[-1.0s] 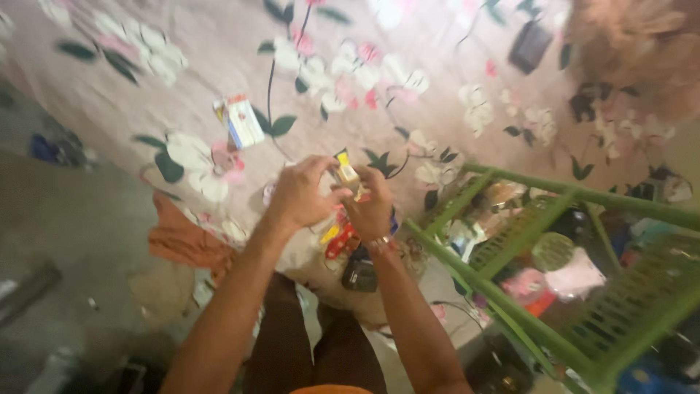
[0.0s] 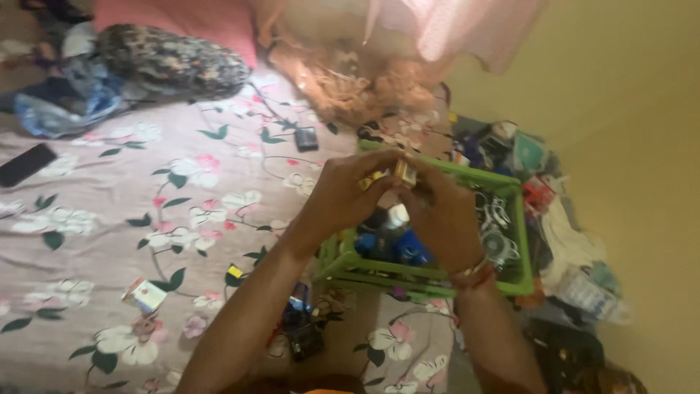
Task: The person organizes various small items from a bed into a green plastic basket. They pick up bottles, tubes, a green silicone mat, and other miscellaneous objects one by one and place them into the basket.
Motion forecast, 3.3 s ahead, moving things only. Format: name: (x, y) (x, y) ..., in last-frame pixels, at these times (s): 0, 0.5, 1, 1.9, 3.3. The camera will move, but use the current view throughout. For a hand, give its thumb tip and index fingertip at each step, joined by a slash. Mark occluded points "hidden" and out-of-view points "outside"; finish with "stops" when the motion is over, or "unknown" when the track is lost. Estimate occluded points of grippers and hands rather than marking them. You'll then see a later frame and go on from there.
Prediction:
small yellow and white box: (402, 172) (455, 171) (441, 186) (490, 220) (471, 251)
left hand: (397, 178)/(401, 150) (450, 179)/(456, 158) (431, 189)/(435, 181) (491, 210)/(504, 193) (469, 226)/(475, 217)
right hand: (396, 187)/(408, 155) (449, 179)/(454, 164) (439, 194)/(440, 179) (485, 227)/(488, 208) (462, 262)/(464, 238)

